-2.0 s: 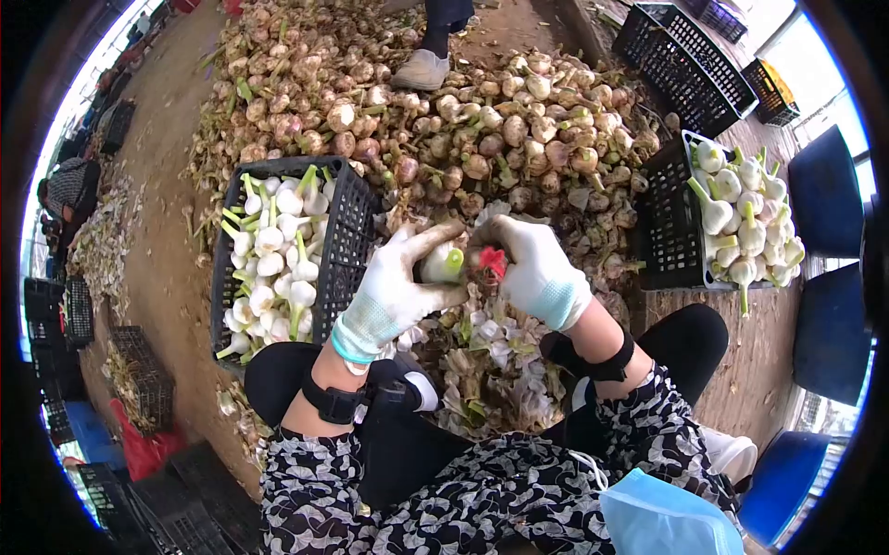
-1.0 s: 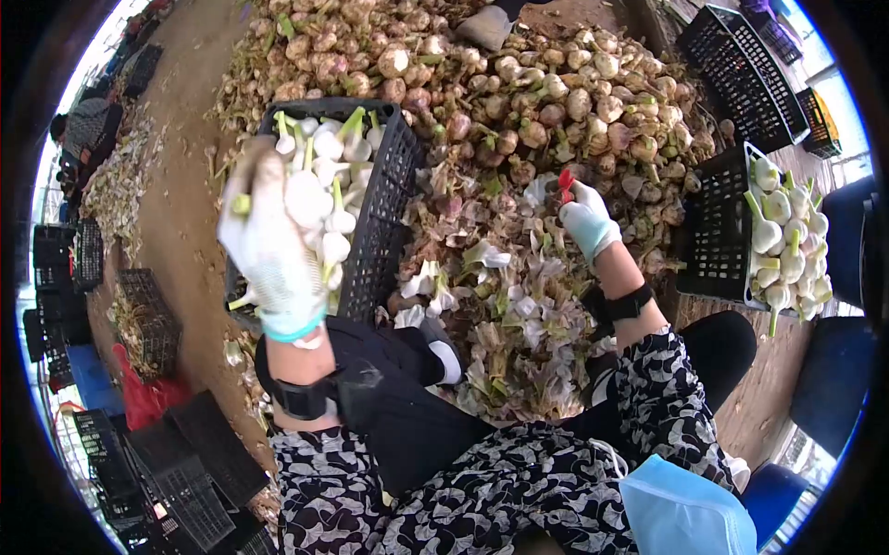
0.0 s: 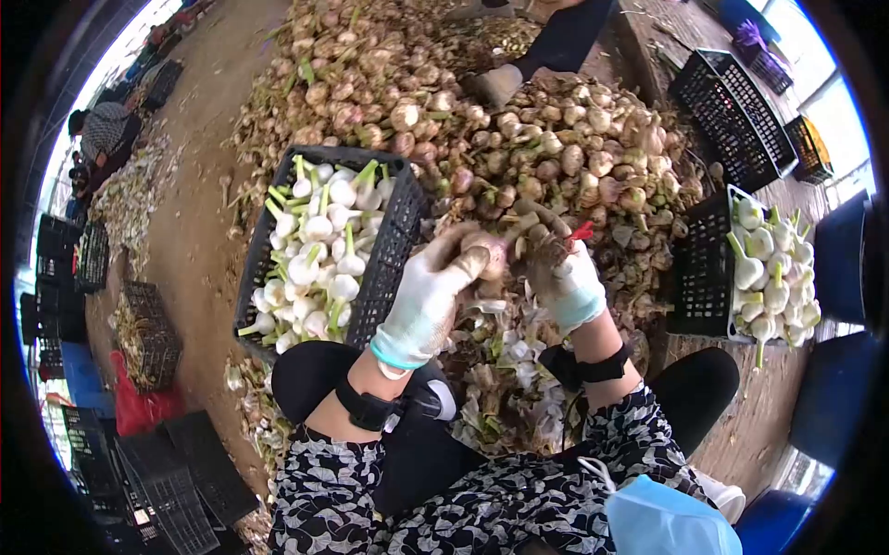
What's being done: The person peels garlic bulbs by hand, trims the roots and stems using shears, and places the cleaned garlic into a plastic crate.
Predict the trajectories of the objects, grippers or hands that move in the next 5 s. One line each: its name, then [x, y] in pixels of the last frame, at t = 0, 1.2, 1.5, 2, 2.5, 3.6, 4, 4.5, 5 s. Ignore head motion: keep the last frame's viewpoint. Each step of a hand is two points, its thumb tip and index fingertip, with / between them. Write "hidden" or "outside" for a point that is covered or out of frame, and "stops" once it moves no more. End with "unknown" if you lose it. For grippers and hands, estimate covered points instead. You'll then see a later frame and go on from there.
red-handled shears: [578, 236] [558, 279] [569, 273] [571, 254] [546, 286] [465, 316] [496, 247] [566, 260] [556, 247]
pinkish garlic bulb: [482, 255] [493, 252] [492, 258] [501, 269] [506, 277] [322, 266] [277, 263] stops
left hand: [477, 248]/[487, 236] [506, 255]/[499, 231] [535, 283]/[505, 227] [516, 292]/[506, 231] [525, 296]/[516, 257] [290, 247]/[274, 230] [423, 248]/[413, 223] [483, 260]/[464, 221] [517, 281]/[488, 217]
right hand: [563, 227]/[527, 205] [541, 264]/[540, 242] [542, 277]/[539, 264] [542, 271]/[544, 267] [546, 277]/[549, 265] [476, 316]/[477, 302] [495, 252]/[498, 246] [512, 249]/[513, 234] [540, 264]/[512, 243]

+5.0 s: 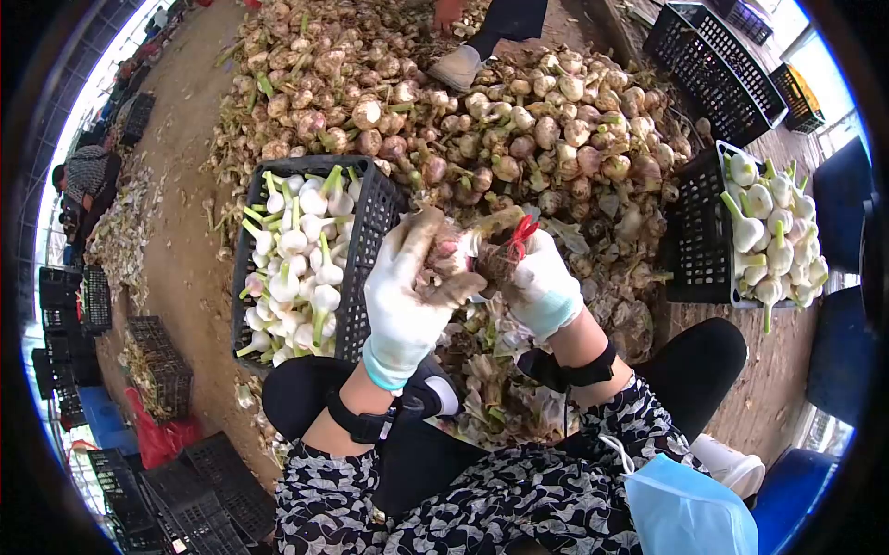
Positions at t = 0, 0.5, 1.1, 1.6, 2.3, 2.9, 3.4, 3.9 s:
red-handled shears: [521, 236] [531, 215] [516, 253] [555, 244] [552, 229] [507, 302] [499, 262] [529, 258]
pink-streaked garlic bulb: [447, 251] [464, 263] [445, 240] [457, 255] [479, 277] [445, 276] [440, 288] [452, 293]
left hand: [480, 278]/[438, 215] [484, 287]/[458, 219] [455, 248]/[443, 219] [479, 273]/[468, 229] [489, 298]/[474, 242] [432, 242]/[451, 220] [413, 232]/[436, 225] [439, 252]/[444, 219]
right hand: [502, 258]/[476, 236] [506, 256]/[484, 227] [479, 263]/[474, 249] [521, 275]/[504, 248] [516, 255]/[509, 263] [480, 291]/[481, 278] [480, 261]/[483, 251] [495, 263]/[485, 258]

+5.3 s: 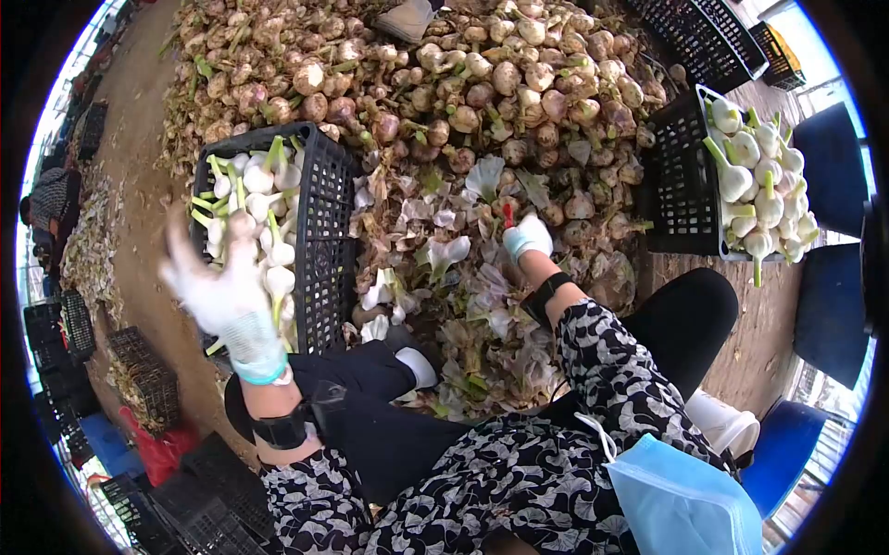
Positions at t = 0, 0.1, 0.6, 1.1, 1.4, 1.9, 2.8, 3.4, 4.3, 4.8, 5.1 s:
red-handled shears: [507, 215] [505, 219] [502, 204] [523, 191] [513, 203] [530, 197] [554, 195] [589, 200] [613, 218] [613, 248] [637, 229]
large garlic bulb: hidden hidden [425, 219] [428, 212] [423, 214] [419, 215] [432, 225] [440, 214] [497, 217] [533, 224] [535, 224]
left hand: [240, 214]/[177, 207] [274, 208]/[227, 185] [398, 205]/[418, 188] [450, 250]/[424, 168] [453, 254]/[414, 166] [400, 202]/[427, 186] [391, 192]/[452, 201] [491, 244]/[464, 173] [541, 248]/[519, 184] [582, 245]/[553, 188] [568, 251]/[560, 188]
right hand: [509, 226]/[523, 225] [508, 228]/[518, 232] [484, 196]/[472, 165] [458, 201]/[454, 187] [472, 215]/[464, 197] [483, 223]/[466, 208] [506, 220]/[478, 202] [539, 214]/[522, 204] [563, 212]/[564, 212] [608, 234]/[611, 217] [606, 229]/[599, 204]

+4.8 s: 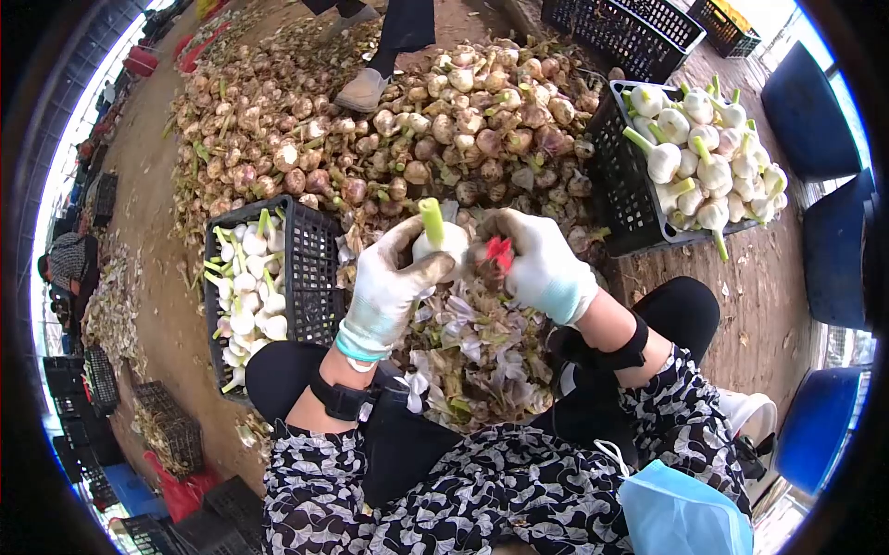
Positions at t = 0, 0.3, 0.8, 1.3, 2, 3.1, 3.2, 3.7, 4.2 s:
red-handled shears: [499, 253] [518, 231] [512, 236] [502, 247] [788, 138] [555, 241] [535, 249] [424, 250] [449, 392]
large garlic bulb: [442, 248] [448, 248] [456, 237] [424, 252] [782, 148] [768, 180] stops
left hand: [446, 253]/[434, 215] [453, 262]/[444, 214] [448, 238]/[445, 194] [405, 216]/[438, 186] [456, 214]/[471, 204] [411, 215]/[431, 206] [415, 215]/[432, 203] [349, 209]/[363, 195] [327, 221]/[347, 205]
right hand: [489, 241]/[492, 227] [481, 237]/[480, 219] [493, 241]/[488, 234] [498, 248]/[499, 220] [780, 142]/[787, 144] [530, 250]/[540, 257] [534, 259]/[543, 256] [436, 245]/[425, 223] [461, 379]/[455, 365]

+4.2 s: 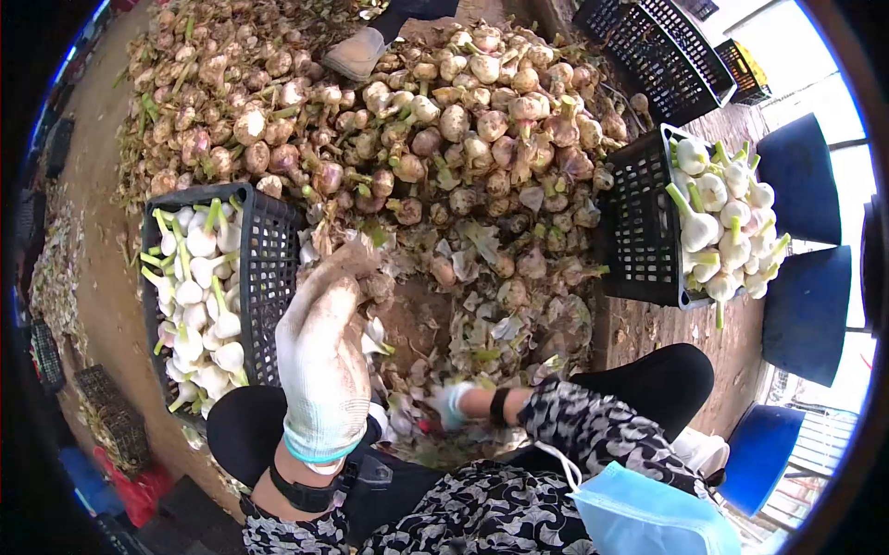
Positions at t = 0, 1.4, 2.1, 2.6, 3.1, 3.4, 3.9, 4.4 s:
red-handled shears: [425, 423] [436, 263] [533, 277] [525, 305] [460, 312] [502, 302] [511, 302] [503, 287]
small garlic bulb: hidden hidden [372, 290] [427, 317] [392, 308] [412, 301] [413, 320] [403, 334]
left hand: [328, 283]/[353, 247] [265, 303]/[293, 263] [361, 296]/[378, 259] [452, 349]/[413, 297] [360, 291]/[397, 262] [424, 315]/[401, 261] [457, 354]/[425, 283] [400, 337]/[412, 273]
right hand: [440, 412]/[430, 393] [454, 258]/[458, 248] [451, 283]/[441, 246] [464, 318]/[452, 287] [447, 313]/[432, 293] [455, 309]/[454, 275] [487, 307]/[466, 286] [473, 311]/[458, 296]

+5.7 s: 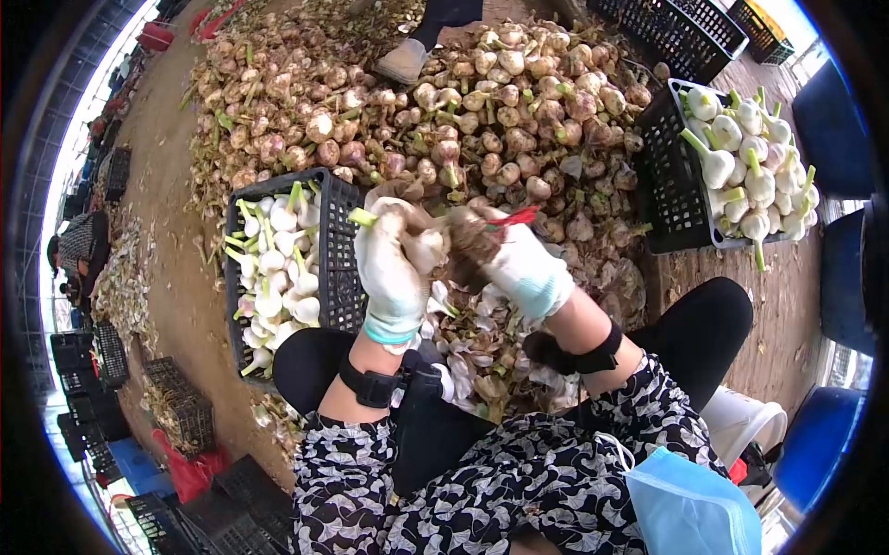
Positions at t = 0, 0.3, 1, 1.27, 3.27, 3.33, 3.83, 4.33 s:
red-handled shears: [513, 219] [504, 243] [454, 338] [496, 227] [497, 206] [499, 209] [524, 204] [484, 228]
small garlic bulb: [425, 247] [403, 255] [314, 251] hidden hidden hidden hidden hidden
brown-skinned garlic bulb: hidden hidden [477, 211] [477, 211] [451, 231] [450, 235] [447, 212] [432, 222]
left hand: [383, 209]/[409, 223] [359, 207]/[385, 224] [281, 222]/[297, 215] [288, 223]/[284, 205] [384, 225]/[413, 209] [393, 228]/[422, 212] [459, 246]/[419, 183] [390, 205]/[431, 195]
right hand: [462, 233]/[449, 228] [456, 256]/[454, 233] [471, 331]/[466, 314] [505, 228]/[516, 205] [497, 221]/[459, 209] [490, 234]/[455, 217] [468, 198]/[466, 187] [477, 222]/[469, 197]

